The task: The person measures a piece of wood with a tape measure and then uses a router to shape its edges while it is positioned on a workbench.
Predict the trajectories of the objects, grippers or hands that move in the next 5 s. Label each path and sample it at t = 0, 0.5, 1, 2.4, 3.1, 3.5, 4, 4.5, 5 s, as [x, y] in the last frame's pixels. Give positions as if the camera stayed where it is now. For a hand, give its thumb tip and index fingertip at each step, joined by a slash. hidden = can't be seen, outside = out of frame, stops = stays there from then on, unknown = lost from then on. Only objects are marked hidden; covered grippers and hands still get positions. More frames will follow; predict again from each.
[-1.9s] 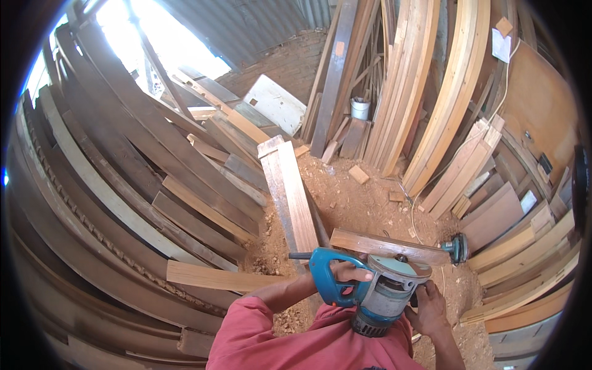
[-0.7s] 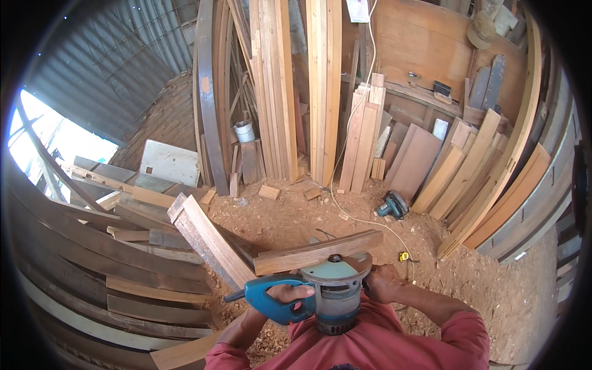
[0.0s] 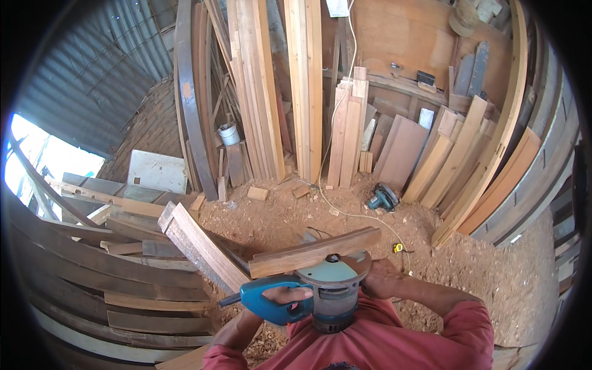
teal router with wooden fence: [328, 293] [331, 296] [309, 287] [312, 295] [325, 293] [324, 292] stops
left hand: [312, 293]/[309, 296] [312, 296]/[315, 295] [283, 279]/[293, 264] [278, 279]/[289, 261] [312, 287]/[307, 259] [307, 284]/[304, 257] [295, 288]/[297, 261] [303, 289]/[303, 263] [309, 286]/[310, 261]
right hand: [365, 281]/[362, 279] [363, 289]/[353, 271] [353, 287]/[351, 265] [339, 312]/[319, 293] [357, 284]/[356, 267] [355, 283]/[355, 266] [361, 290]/[347, 281] [355, 283]/[352, 272] [340, 243]/[337, 222]

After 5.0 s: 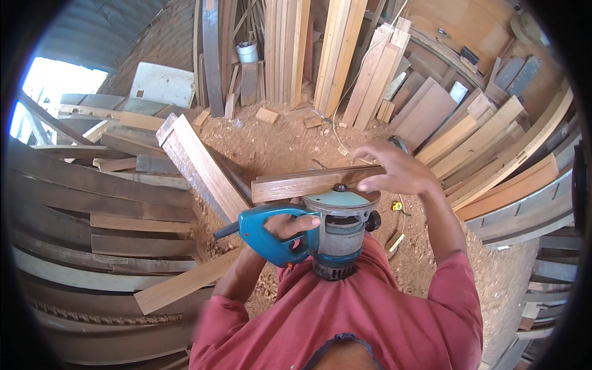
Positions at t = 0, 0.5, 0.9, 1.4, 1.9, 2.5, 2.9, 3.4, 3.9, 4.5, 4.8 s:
left hand: [321, 223]/[325, 194] [307, 219]/[313, 190] [308, 215]/[317, 193] [316, 217]/[321, 192] [318, 217]/[324, 192] [312, 213]/[321, 189] [315, 219]/[319, 190] [317, 219]/[323, 191] [319, 224]/[321, 190] [319, 218]/[323, 192] [326, 231]/[325, 199]
right hand: [364, 182]/[363, 157] [333, 189]/[333, 178] [336, 191]/[336, 179] [343, 190]/[347, 178] [344, 189]/[348, 179] [371, 230]/[369, 209] [362, 230]/[361, 215] [371, 234]/[359, 220] [362, 232]/[362, 220] [361, 229]/[363, 213] [367, 235]/[352, 206]

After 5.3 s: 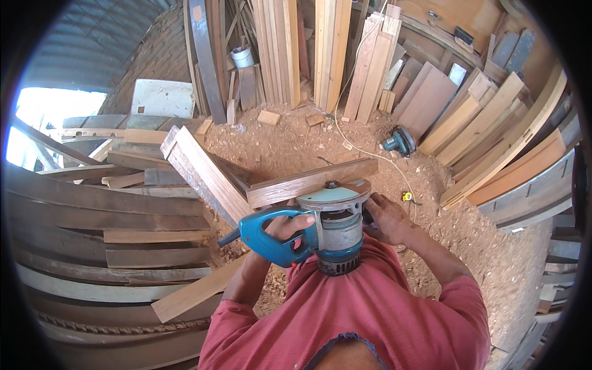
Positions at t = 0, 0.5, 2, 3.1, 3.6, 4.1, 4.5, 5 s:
teal router with wooden fence: [330, 228] [334, 232] [332, 228] [309, 150] [294, 132] [249, 115] [201, 105] [184, 122]
left hand: [312, 216]/[315, 191] [322, 224]/[319, 195] [331, 225]/[325, 211] [289, 161]/[301, 160] [307, 172]/[304, 173] [238, 187]/[212, 189] [217, 182]/[211, 191] [217, 182]/[213, 188]
right hand: [366, 227]/[365, 199] [372, 223]/[374, 216] [360, 227]/[345, 208] [310, 167]/[310, 166] [300, 131]/[303, 131] [261, 120]/[262, 118] [215, 113]/[215, 110] [196, 138]/[196, 132]

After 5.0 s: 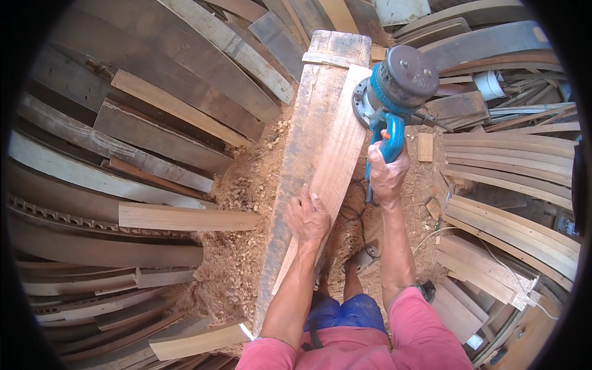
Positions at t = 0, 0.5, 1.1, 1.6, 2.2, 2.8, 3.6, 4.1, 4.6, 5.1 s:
teal router with wooden fence: [394, 92] [385, 85] [388, 69] [386, 80] [378, 120] [382, 98] [392, 49] [383, 126] [368, 155] [376, 121]
light wooden plank: [335, 166] [334, 169] [336, 171] [335, 173] [331, 173] [333, 174] [339, 173] [335, 172] [325, 187] [328, 188]
left hand: [314, 196]/[304, 186] [318, 197]/[307, 185] [319, 198]/[307, 186] [317, 194]/[307, 185] [318, 196]/[308, 187] [320, 198]/[309, 187] [320, 197]/[309, 187] [316, 194]/[306, 185] [295, 251]/[292, 236] [293, 262]/[289, 248]
right hand: [373, 145]/[383, 132] [359, 133]/[370, 119] [368, 109]/[377, 96] [366, 126]/[375, 114] [342, 175]/[356, 161] [356, 146]/[367, 133] [375, 84]/[384, 73] [352, 183]/[362, 172] [331, 210]/[344, 199] [344, 174]/[356, 163]

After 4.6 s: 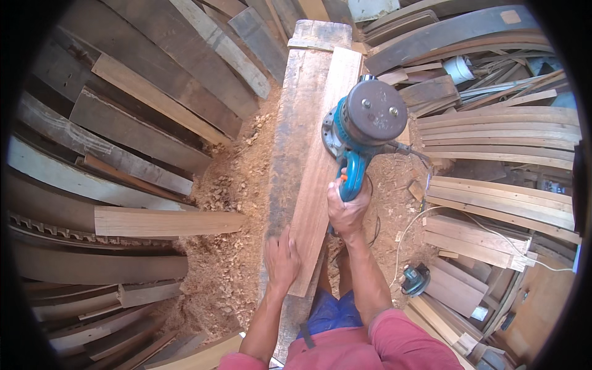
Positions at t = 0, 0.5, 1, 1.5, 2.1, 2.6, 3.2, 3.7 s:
teal router with wooden fence: [365, 125] [370, 92] [373, 72] [357, 190] [363, 143] [369, 97] [363, 159] [350, 202]
light wooden plank: [318, 168] [322, 169] [327, 173] [319, 172] [318, 176] [324, 176] [319, 180] [316, 179]
left hand: [294, 240]/[288, 225] [292, 254]/[286, 238] [299, 252]/[293, 237] [296, 250]/[292, 236] stops
right hand: [334, 184]/[345, 171] [342, 147]/[352, 135] [357, 116]/[363, 106] [327, 249]/[339, 235] [332, 203]/[344, 189] [347, 147]/[353, 135] [339, 218]/[347, 206] [318, 259]/[330, 246]

